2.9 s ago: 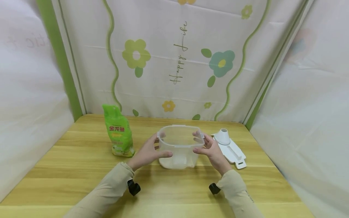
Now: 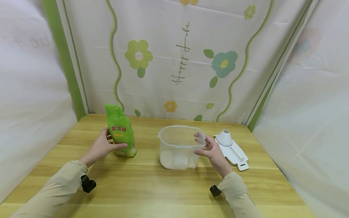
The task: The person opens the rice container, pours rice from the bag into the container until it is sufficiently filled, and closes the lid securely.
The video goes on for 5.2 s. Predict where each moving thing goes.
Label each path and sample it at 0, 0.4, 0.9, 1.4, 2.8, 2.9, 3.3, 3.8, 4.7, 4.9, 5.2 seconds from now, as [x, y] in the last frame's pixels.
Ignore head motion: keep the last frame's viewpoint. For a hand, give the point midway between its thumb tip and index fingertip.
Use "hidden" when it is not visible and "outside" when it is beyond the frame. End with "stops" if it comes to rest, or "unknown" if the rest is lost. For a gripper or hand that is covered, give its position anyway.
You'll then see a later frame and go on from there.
left hand: [117, 135] [119, 137] [120, 138] [123, 140] [122, 139] [122, 139] [122, 138] [121, 138] [121, 137] stops

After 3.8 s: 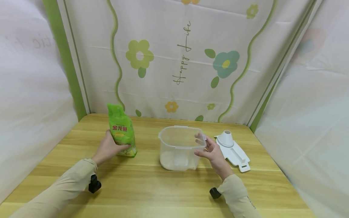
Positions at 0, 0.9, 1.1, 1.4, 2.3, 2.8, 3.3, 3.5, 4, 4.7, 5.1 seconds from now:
green rice bag: [122, 131] [121, 131] [121, 130] [121, 129] [136, 122] [147, 119] [157, 119] [160, 119] [165, 119] [169, 121] [171, 123]
left hand: [122, 138] [121, 137] [121, 137] [122, 135] [134, 130] [142, 128] [150, 127] [151, 127] [152, 127] [156, 125] [158, 123]

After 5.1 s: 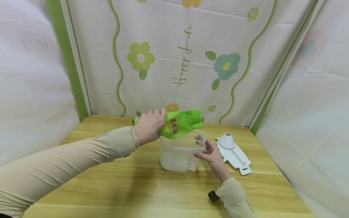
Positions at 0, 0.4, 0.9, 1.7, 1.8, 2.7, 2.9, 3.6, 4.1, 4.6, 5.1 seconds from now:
green rice bag: [171, 124] [172, 125] [174, 127] [176, 128] [176, 129] [179, 131] [179, 131] [179, 131] [178, 132] stops
left hand: [158, 124] [160, 124] [162, 122] [164, 122] [165, 122] [167, 123] [167, 123] stops

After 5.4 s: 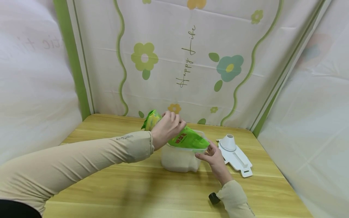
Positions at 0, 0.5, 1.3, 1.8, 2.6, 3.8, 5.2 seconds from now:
left hand: [173, 125] [173, 125] [172, 125] [172, 125] [174, 128] [180, 129] [178, 122]

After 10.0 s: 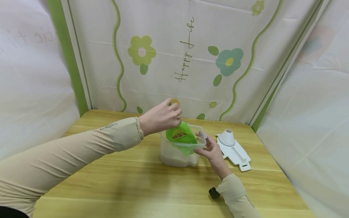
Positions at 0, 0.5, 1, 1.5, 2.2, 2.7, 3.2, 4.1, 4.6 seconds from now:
green rice bag: [178, 132] [177, 130] [176, 129] [176, 127] [175, 126] [172, 123] [167, 119] [142, 119] [131, 122]
left hand: [174, 119] [171, 117] [168, 116] [165, 115] [160, 120] [157, 121] [152, 124] [130, 130] [120, 134]

